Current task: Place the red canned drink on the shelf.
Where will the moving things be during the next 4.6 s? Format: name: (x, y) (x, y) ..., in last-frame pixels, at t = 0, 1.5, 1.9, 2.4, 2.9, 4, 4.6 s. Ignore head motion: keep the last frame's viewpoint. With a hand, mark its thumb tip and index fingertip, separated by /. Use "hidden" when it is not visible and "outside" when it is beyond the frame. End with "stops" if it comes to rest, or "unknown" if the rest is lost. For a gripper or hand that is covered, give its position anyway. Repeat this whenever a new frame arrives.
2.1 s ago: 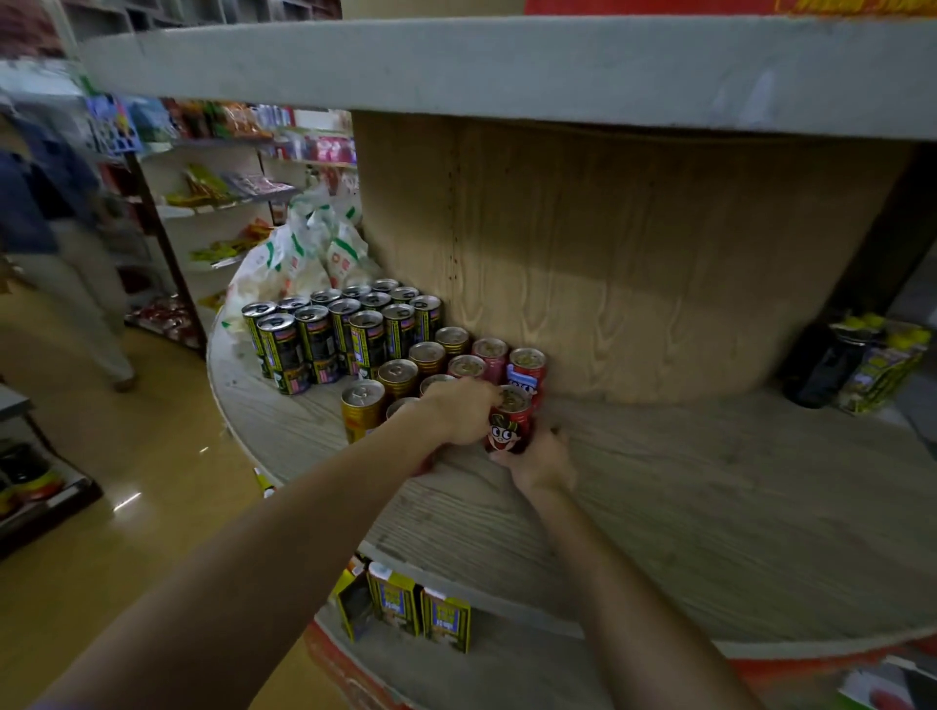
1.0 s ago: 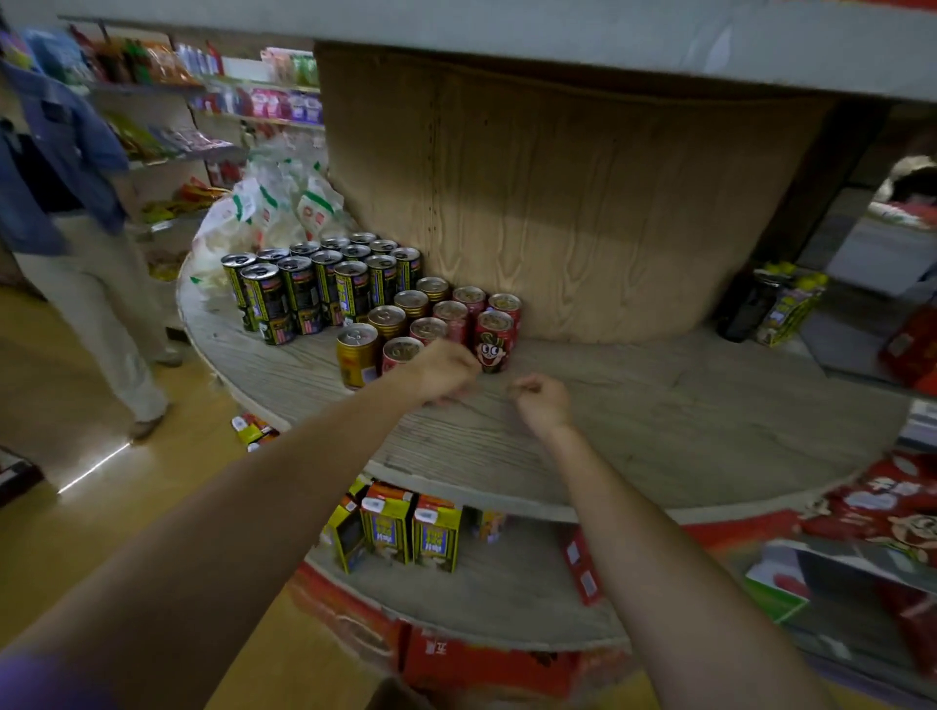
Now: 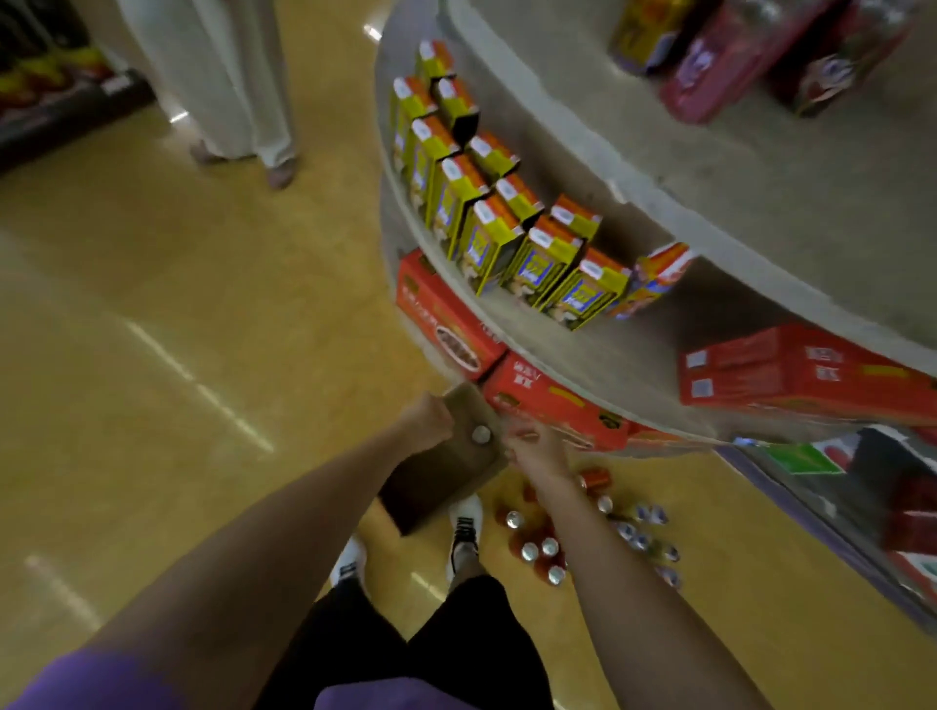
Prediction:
red can with cartoon face: (480, 435) (480, 442) (457, 471) (410, 463) (441, 366) (820, 149) (823, 88)
left hand: (444, 430)/(446, 430) (462, 477)/(450, 465) (443, 489)/(433, 475) (414, 486)/(402, 459) (445, 401)/(448, 352) (862, 136)/(869, 125) (908, 46)/(813, 77)
right hand: (501, 439)/(508, 437) (479, 451)/(481, 435) (453, 462)/(469, 463) (400, 442)/(421, 458) (481, 381)/(465, 375) (772, 187)/(794, 172) (784, 129)/(806, 112)

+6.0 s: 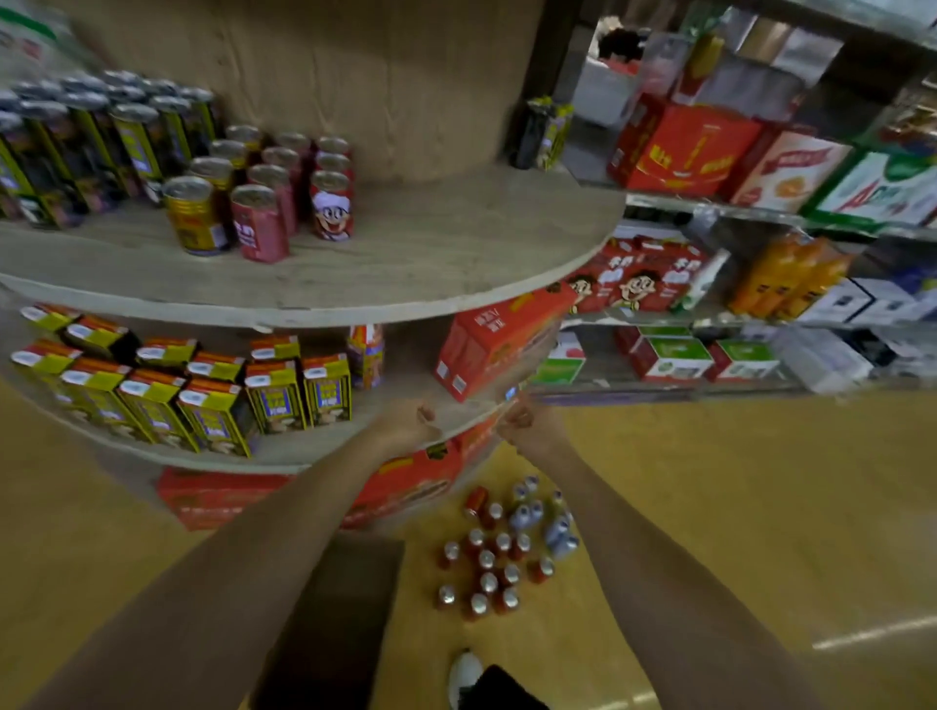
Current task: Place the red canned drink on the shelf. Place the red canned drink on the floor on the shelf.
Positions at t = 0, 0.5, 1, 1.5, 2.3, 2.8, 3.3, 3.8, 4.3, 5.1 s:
red herbal tea can with yellow lettering: (445, 597) (445, 597) (445, 597) (445, 597) (447, 595) (496, 529) (557, 394) (544, 272) (469, 211) (395, 190)
left hand: (439, 437)/(436, 424) (474, 511)/(472, 512) (487, 573)/(474, 564) (440, 597)/(434, 582) (427, 610)/(423, 595) (495, 554)/(482, 521) (566, 426)/(555, 380) (571, 301)/(549, 246) (494, 212)/(485, 185) (411, 183)/(402, 160)
right hand: (502, 431)/(509, 426) (535, 537)/(539, 524) (519, 574)/(521, 553) (456, 603)/(466, 581) (438, 597)/(448, 581) (497, 532)/(495, 515) (582, 414)/(571, 385) (554, 319)/(557, 283) (460, 253)/(483, 223) (393, 211)/(409, 195)

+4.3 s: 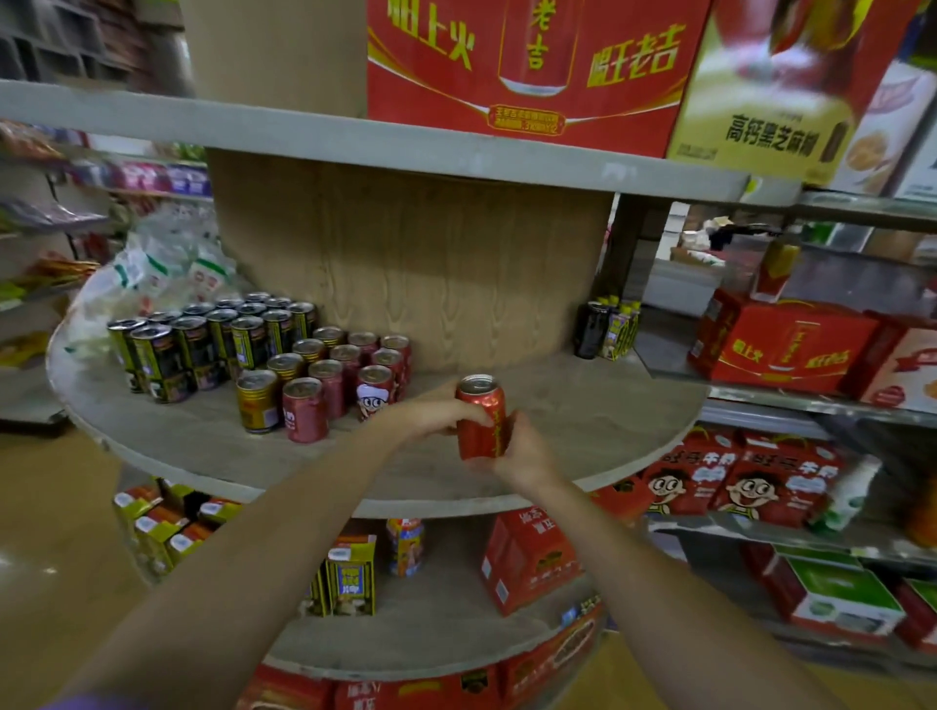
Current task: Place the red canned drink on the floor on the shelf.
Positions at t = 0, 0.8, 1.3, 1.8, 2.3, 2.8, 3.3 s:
red herbal tea can with yellow lettering: (480, 417) (438, 383) (428, 359) stops
left hand: (497, 424)/(495, 395) (447, 381)/(444, 360) (429, 351)/(432, 338) (430, 348)/(437, 335) (513, 381)/(517, 383) unknown
right hand: (462, 461)/(495, 429) (431, 404)/(452, 389) (421, 374)/(435, 361) (429, 370)/(442, 372) (540, 405)/(547, 404) (678, 579)/(683, 577) outside

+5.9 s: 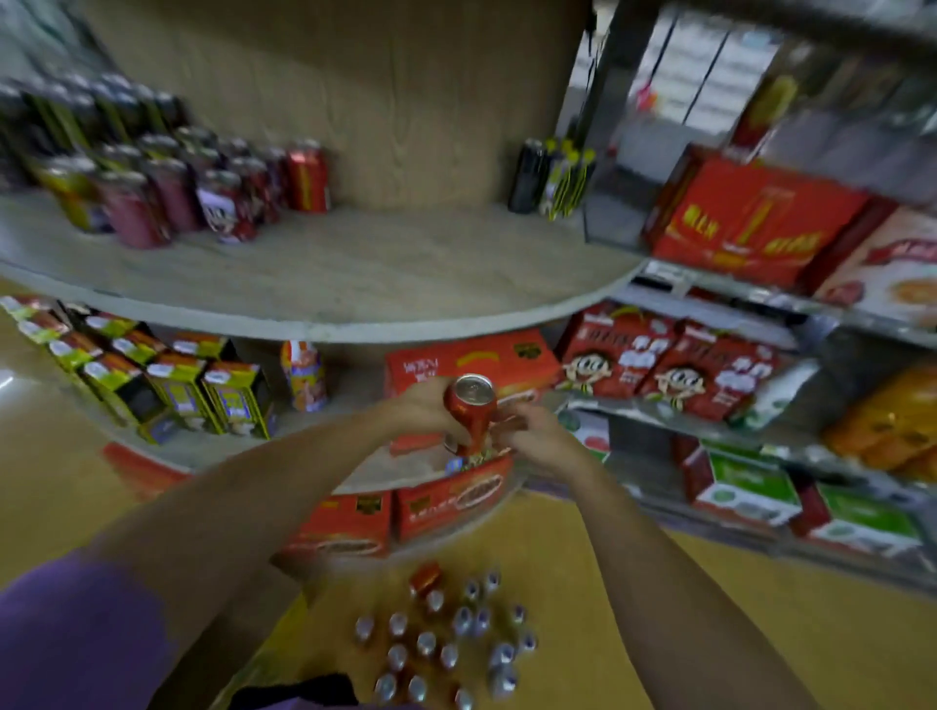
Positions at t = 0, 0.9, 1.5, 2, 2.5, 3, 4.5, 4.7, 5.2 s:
red herbal tea can with yellow lettering: (470, 411) (392, 225) (293, 215) (283, 204) (296, 195) (286, 191) hidden hidden hidden
left hand: (467, 450)/(473, 407) (392, 255)/(405, 200) (294, 213)/(299, 182) (254, 198)/(301, 173) (285, 188)/(297, 155) (294, 182)/(301, 159) (405, 609)/(405, 592) (387, 658)/(386, 629) (388, 695)/(391, 671)
right hand: (498, 445)/(491, 432) (360, 257)/(381, 242) (280, 251)/(305, 225) (272, 232)/(298, 213) (286, 219)/(310, 201) (297, 229)/(306, 214) (449, 624)/(460, 611) (424, 675)/(438, 659) (404, 702)/(425, 699)

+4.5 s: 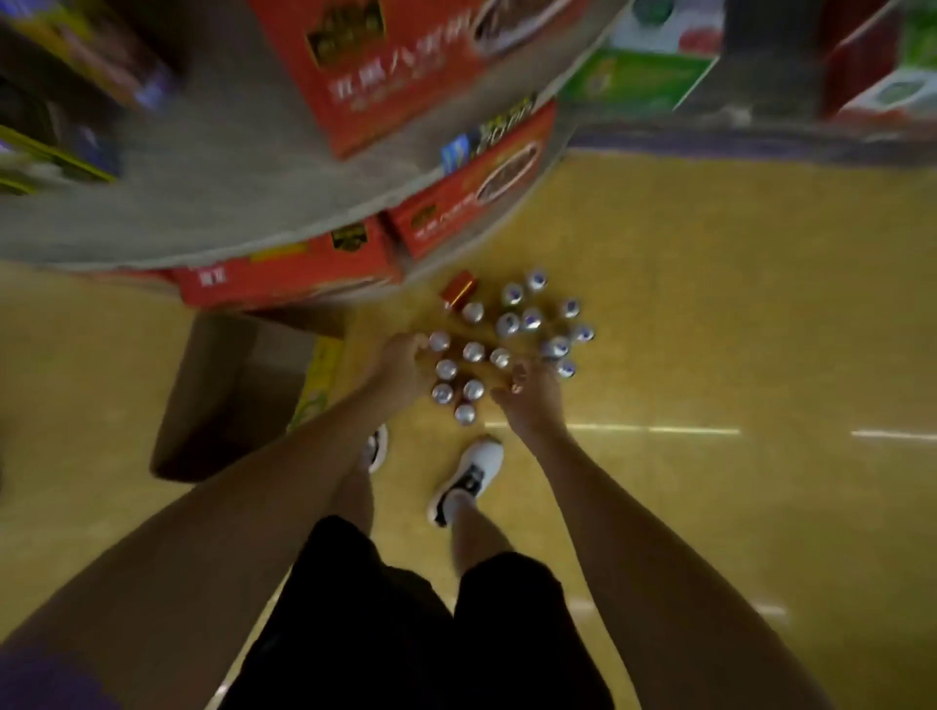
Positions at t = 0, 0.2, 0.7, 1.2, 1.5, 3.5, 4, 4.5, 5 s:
left hand: (430, 379)/(426, 355) (427, 413)/(419, 381) (443, 415)/(441, 392) (441, 406)/(450, 384) (434, 410)/(448, 385) unknown
right hand: (493, 392)/(505, 371) (474, 422)/(487, 400) (461, 418)/(481, 408) (454, 407)/(475, 406) (454, 411)/(472, 408) unknown

